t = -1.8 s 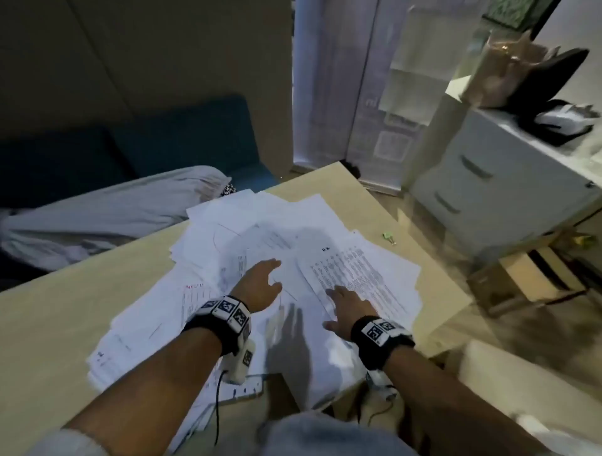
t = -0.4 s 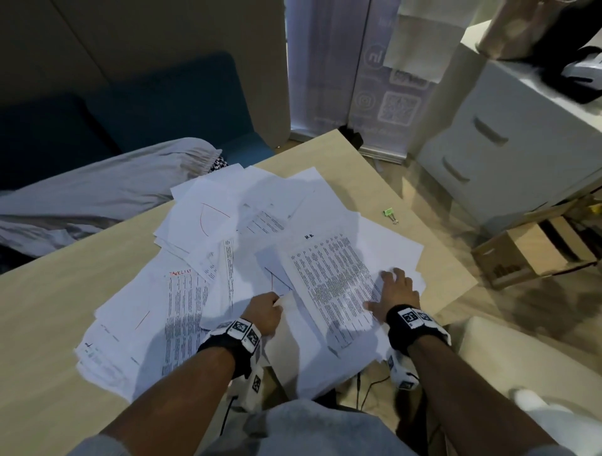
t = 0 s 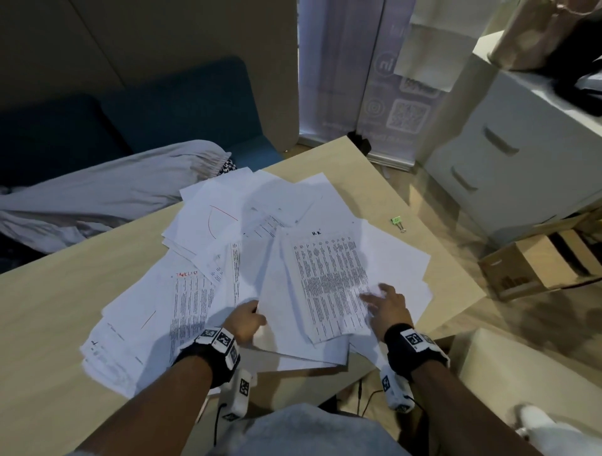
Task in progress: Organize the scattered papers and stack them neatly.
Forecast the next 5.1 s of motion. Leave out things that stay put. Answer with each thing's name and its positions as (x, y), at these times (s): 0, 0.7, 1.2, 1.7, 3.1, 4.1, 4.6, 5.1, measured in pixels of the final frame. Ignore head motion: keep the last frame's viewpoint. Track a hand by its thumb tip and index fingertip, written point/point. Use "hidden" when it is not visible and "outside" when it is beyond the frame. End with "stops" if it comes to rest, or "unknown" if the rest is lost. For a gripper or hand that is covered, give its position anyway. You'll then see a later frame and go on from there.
stack of printed papers headed H.R.: (327, 282) (291, 289) (299, 270) (347, 275) (337, 296) (359, 257) (310, 278) (311, 288)
printed sheet with table: (235, 273) (235, 273) (235, 273) (235, 273) (235, 273) (235, 273) (250, 299) (254, 293)
left hand: (264, 318)/(270, 312) (274, 289)/(258, 291) (278, 281)/(271, 296) (256, 299)/(229, 278) (279, 269)/(275, 266) (266, 294)/(237, 271) (245, 288)/(208, 277) (244, 278)/(235, 283)
right hand: (373, 311)/(360, 295) (330, 282)/(355, 263) (339, 259)/(341, 257) (380, 269)/(391, 266) (372, 267)/(372, 254) (393, 242)/(396, 242) (346, 264)/(346, 259) (347, 271)/(347, 264)

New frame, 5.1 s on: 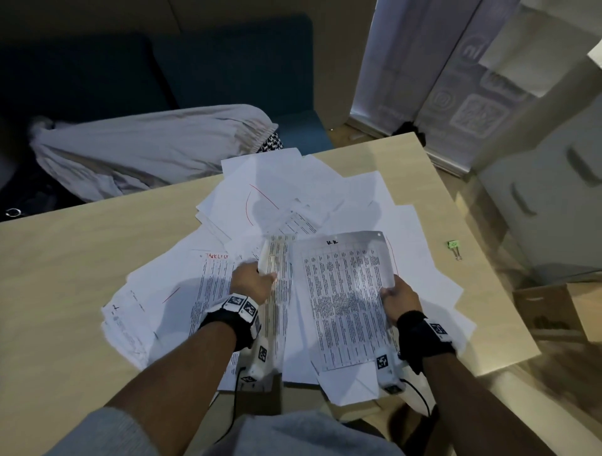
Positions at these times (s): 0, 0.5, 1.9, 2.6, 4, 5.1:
stack of printed papers headed H.R.: (344, 301) (349, 299) (303, 238) (337, 282) (272, 265) (294, 237)
printed sheet with table: (277, 282) (267, 263) hidden hidden hidden hidden
left hand: (274, 274)/(264, 277) (240, 243)/(227, 231) (251, 207)/(249, 190) (292, 283)/(290, 279) (212, 252)/(207, 244) (213, 237)/(172, 209)
right hand: (387, 290)/(387, 281) (391, 289)/(390, 284) (344, 231)/(343, 237) (379, 265)/(379, 259) (313, 237)/(318, 227) (342, 221)/(345, 226)

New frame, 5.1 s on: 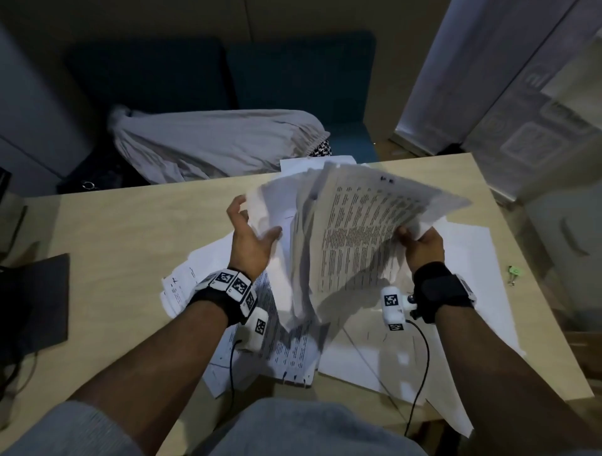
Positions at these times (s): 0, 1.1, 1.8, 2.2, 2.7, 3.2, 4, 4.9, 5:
stack of printed papers headed H.R.: (353, 237) (334, 195) (410, 235) (391, 270) (339, 254) (314, 252) (311, 277) (293, 290) (289, 288)
left hand: (279, 227)/(249, 196) (296, 214)/(290, 196) (303, 282)/(278, 268) (269, 265)/(268, 253) (290, 252)/(302, 259) (282, 267)/(285, 259) (251, 271)/(249, 272) (239, 292)/(248, 283) (243, 290)/(256, 286)
right hand: (399, 229)/(400, 234) (365, 211)/(374, 198) (439, 247)/(455, 232) (427, 277)/(430, 265) (368, 258)/(374, 255) (343, 249)/(349, 241) (336, 266)/(344, 263) (321, 291)/(332, 286) (316, 289)/(328, 281)

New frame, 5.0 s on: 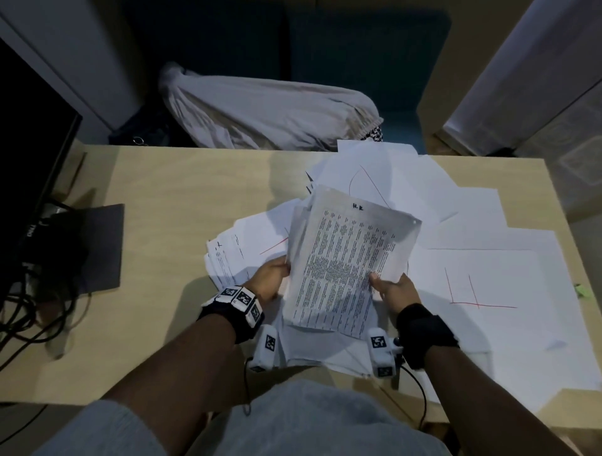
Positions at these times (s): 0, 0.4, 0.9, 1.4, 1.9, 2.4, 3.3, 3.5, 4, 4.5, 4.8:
stack of printed papers headed H.R.: (340, 271) (361, 262) (344, 273) (342, 263) (325, 247) (339, 186) (350, 230) (352, 229) (380, 257) (378, 261) (367, 259)
bunch of sheets with red lines: (249, 246) (267, 263) (265, 263) (265, 261) (258, 207) hidden hidden hidden hidden hidden hidden
sheet with red E: hidden hidden hidden hidden hidden (261, 216) (261, 216) (261, 216) (288, 256) (283, 253) (253, 251)
left hand: (296, 266)/(309, 264) (256, 278)/(215, 263) (251, 270)/(245, 271) (246, 244)/(249, 245) (252, 199)/(262, 198) (277, 148)/(280, 166) (323, 219)/(308, 192) (324, 220)/(315, 202) (279, 268)/(238, 257) (265, 253)/(255, 248) (220, 255)/(215, 253)
right hand: (368, 276)/(379, 270) (388, 263)/(396, 260) (375, 270)/(383, 263) (372, 262)/(378, 255) (359, 252)/(360, 237) (366, 204)/(373, 194) (377, 225)/(383, 219) (382, 227)/(391, 219) (411, 261)/(417, 252) (409, 265)/(415, 258) (399, 261)/(405, 254)

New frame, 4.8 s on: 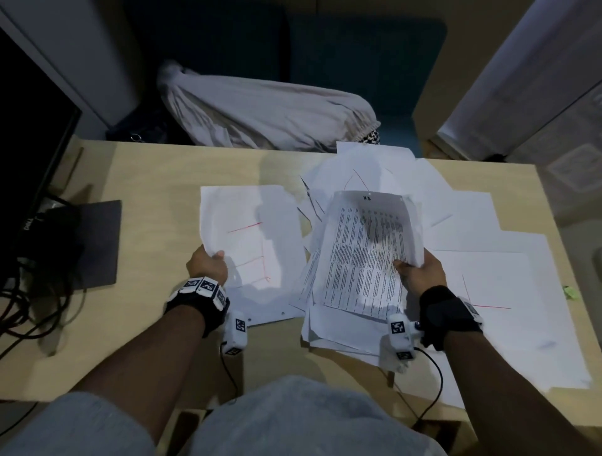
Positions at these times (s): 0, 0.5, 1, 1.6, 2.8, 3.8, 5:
stack of printed papers headed H.R.: (365, 259) (348, 241) (361, 242) (352, 252) (459, 245) (438, 268) (507, 224)
sheet with red E: (252, 249) (240, 219) (258, 227) hidden hidden hidden hidden
sheet with red D: (356, 177) (356, 177) (356, 177) (356, 177) (356, 177) (406, 207) (314, 214)
left hand: (219, 253)/(214, 250) (223, 238)/(221, 234) (242, 241)/(240, 238) (310, 241)/(307, 240) (328, 256)/(302, 238) (362, 275)/(345, 240) (274, 247)/(263, 240)
right hand: (396, 261)/(402, 254) (375, 248)/(381, 237) (390, 248)/(395, 232) (380, 249)/(387, 234) (471, 263)/(484, 258) (454, 286)/(469, 295) (514, 251)/(527, 259)

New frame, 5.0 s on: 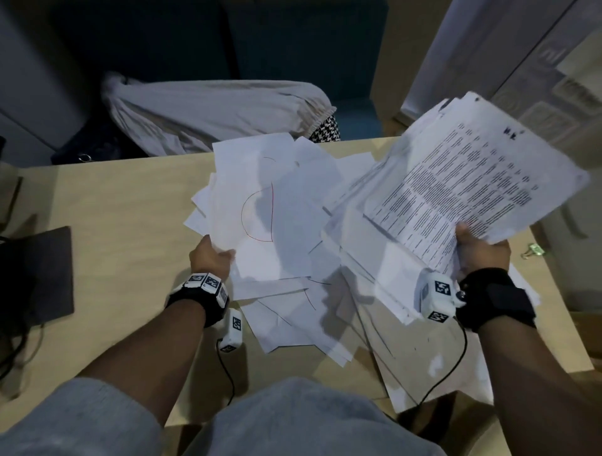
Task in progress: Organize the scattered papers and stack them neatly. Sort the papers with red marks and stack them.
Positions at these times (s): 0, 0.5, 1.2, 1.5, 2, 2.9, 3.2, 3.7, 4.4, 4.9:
stack of printed papers headed H.R.: (451, 193) (409, 216) (374, 240) (358, 251) (321, 249) (259, 230) (241, 244) (193, 295) (173, 299) (155, 290)
sheet with red D: (259, 212) (283, 232) hidden hidden hidden hidden hidden hidden hidden hidden
sheet with red G: (234, 201) (234, 201) (234, 201) (234, 201) (234, 201) hidden hidden (221, 222) (249, 226) (248, 241)
left hand: (231, 250)/(220, 245) (251, 268)/(240, 231) (303, 262)/(307, 241) (317, 248)/(309, 250) (281, 271)/(290, 254) (230, 225)/(221, 221) (214, 247)/(209, 244) (160, 302)/(148, 295) (143, 307)/(115, 302) (266, 243)/(252, 235)
right hand: (460, 218)/(476, 224) (429, 232)/(438, 233) (392, 253)/(401, 251) (379, 255)/(391, 253) (343, 240)/(359, 232) (304, 227)/(319, 222) (283, 242)/(296, 242) (298, 294)/(292, 252) (303, 268)/(299, 255) (299, 294)/(297, 288)

